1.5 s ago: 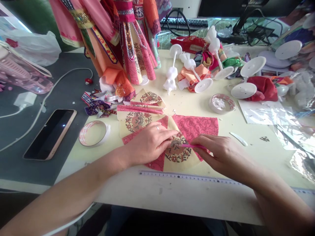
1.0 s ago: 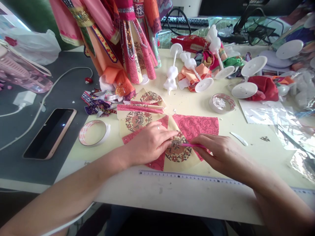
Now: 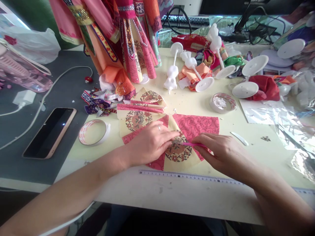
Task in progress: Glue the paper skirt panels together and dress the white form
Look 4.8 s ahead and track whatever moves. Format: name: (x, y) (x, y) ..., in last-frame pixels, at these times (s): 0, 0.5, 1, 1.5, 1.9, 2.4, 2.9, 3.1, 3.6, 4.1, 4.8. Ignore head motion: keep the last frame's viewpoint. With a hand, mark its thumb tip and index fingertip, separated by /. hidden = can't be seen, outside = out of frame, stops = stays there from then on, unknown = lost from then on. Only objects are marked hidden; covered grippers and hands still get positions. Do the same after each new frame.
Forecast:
pink pen-shaped craft tool: (193, 145) (192, 144) (197, 137) (199, 137) (203, 133) (200, 136) (196, 139) (195, 139) (194, 139) (194, 140) (193, 143)
left hand: (170, 140)/(181, 135) (177, 162)/(178, 155) (177, 163)/(185, 151) (175, 158)/(186, 150) (175, 139)/(181, 133) (175, 135)/(177, 132) (175, 135)/(177, 135) stops
right hand: (196, 146)/(193, 146) (197, 145)/(193, 145) (202, 140)/(200, 140) (204, 139)/(202, 139) (208, 137)/(204, 134) (205, 141)/(202, 137) (202, 144)/(198, 139) (199, 144)/(196, 140) (199, 145)/(196, 141) (199, 146)/(195, 143) (199, 147)/(194, 144)

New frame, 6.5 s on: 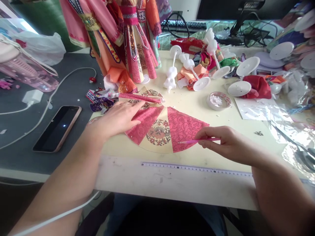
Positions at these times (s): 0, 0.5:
pink pen-shaped craft tool: (200, 140) (196, 146)
left hand: (143, 118)/(147, 104) (175, 169)/(166, 163)

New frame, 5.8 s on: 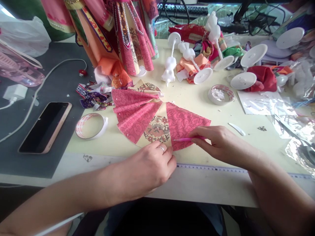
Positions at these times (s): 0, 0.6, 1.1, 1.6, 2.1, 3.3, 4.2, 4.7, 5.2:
pink pen-shaped craft tool: (188, 139) (188, 136) (188, 136) (187, 137) (192, 135) hidden (272, 74) (254, 77) (238, 87)
red and cream paper skirt: (159, 121) (159, 121) (159, 121) (159, 121) (159, 121) (160, 121) (163, 142) (161, 150) (160, 154)
left hand: (168, 169)/(170, 164) (173, 171)/(172, 161) (171, 170)/(176, 160) (173, 172)/(173, 160) (173, 148)/(175, 144) (176, 154)/(178, 148) (171, 148)/(172, 143) (174, 155)/(170, 151) (173, 155)/(170, 150)
right hand: (194, 138)/(189, 140) (195, 136)/(190, 136) (194, 136)/(190, 136) (193, 136)/(188, 136) (196, 136)/(191, 135) (245, 97)/(242, 97) (234, 101)/(230, 101) (227, 102)/(224, 104) (220, 103)/(216, 103)

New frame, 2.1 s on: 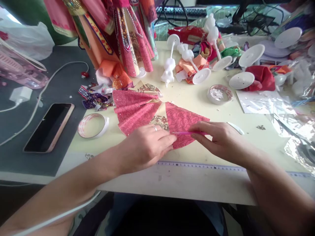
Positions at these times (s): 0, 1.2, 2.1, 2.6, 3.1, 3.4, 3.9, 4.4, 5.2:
pink pen-shaped craft tool: (188, 133) hidden (255, 73) (241, 77) (229, 86) (218, 96) (236, 87) (240, 83) (223, 91)
red and cream paper skirt: (159, 120) (159, 121) (162, 141) (161, 148) stops
left hand: (171, 146)/(173, 142) (175, 152)/(177, 147) (170, 146)/(171, 142) (173, 153)/(169, 149) (171, 153)/(169, 149) (171, 154)/(170, 150) (171, 153)/(169, 151) (171, 154)/(168, 151) (171, 157)/(167, 151)
right hand: (194, 134)/(190, 133) (240, 96)/(238, 96) (230, 100)/(226, 101) (224, 101)/(221, 103) (217, 102)/(214, 103) (213, 107)/(208, 102) (228, 98)/(224, 98) (232, 91)/(227, 92) (227, 89)/(224, 89)

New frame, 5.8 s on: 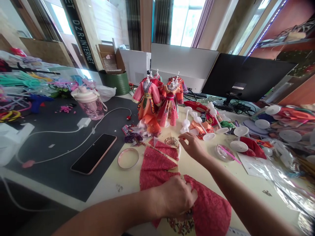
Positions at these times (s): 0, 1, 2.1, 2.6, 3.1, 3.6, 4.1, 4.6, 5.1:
white miniature dress form: (186, 124) (186, 124) (186, 124) (189, 123) (222, 148) (243, 172) (215, 149) (209, 141) (208, 141)
orange and pale pink doll garment: (149, 127) (154, 128) (157, 130) stops
left hand: (190, 207)/(189, 197) (189, 207)/(188, 200) (188, 201)/(188, 197) (194, 199)/(190, 194) (190, 173)/(190, 170) (197, 191)/(198, 185) (214, 162)/(214, 163) (208, 155)/(209, 155) (207, 156)/(209, 158)
right hand: (180, 139)/(178, 139) (169, 127)/(166, 126) (182, 116)/(184, 115) (189, 119)/(188, 120) (225, 142)/(214, 137) (249, 172)/(239, 169) (239, 151)/(234, 168) (233, 146)/(221, 148) (230, 145)/(221, 151)

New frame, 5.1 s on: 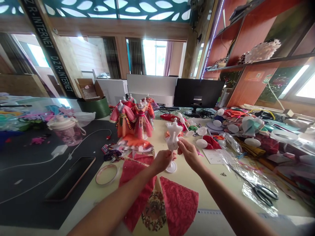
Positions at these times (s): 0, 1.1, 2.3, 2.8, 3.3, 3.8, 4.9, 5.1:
white miniature dress form: (173, 144) (175, 142) (179, 145) (178, 142) (176, 140) (176, 141) (181, 143) (181, 143)
left hand: (174, 155)/(176, 157) (175, 154)/(175, 160) (177, 147)/(171, 137) (187, 147)/(182, 144) (185, 147)/(180, 144) (178, 148)/(175, 138) (143, 148)/(141, 149) (146, 141)/(144, 143)
right hand: (178, 141)/(176, 147) (179, 143)/(177, 137) (189, 143)/(190, 134) (192, 162)/(191, 154) (208, 208)/(201, 197) (229, 179)/(225, 177) (221, 175)/(224, 177) (221, 174)/(223, 177)

